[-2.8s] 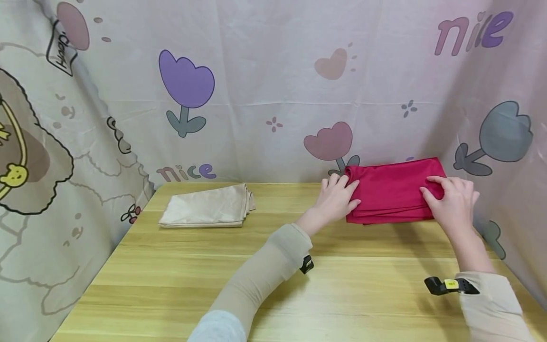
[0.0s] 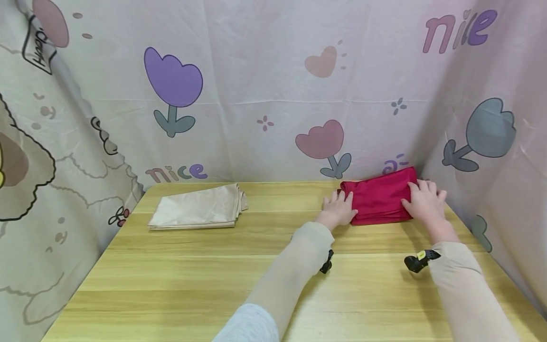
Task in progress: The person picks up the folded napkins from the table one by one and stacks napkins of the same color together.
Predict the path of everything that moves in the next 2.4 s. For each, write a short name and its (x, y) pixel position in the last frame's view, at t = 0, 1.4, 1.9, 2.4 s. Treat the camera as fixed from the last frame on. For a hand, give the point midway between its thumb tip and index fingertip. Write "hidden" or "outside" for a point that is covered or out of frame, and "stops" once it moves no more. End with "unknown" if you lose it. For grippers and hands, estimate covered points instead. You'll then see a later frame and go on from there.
right hand: (406, 193) (416, 202) (420, 204) (412, 202)

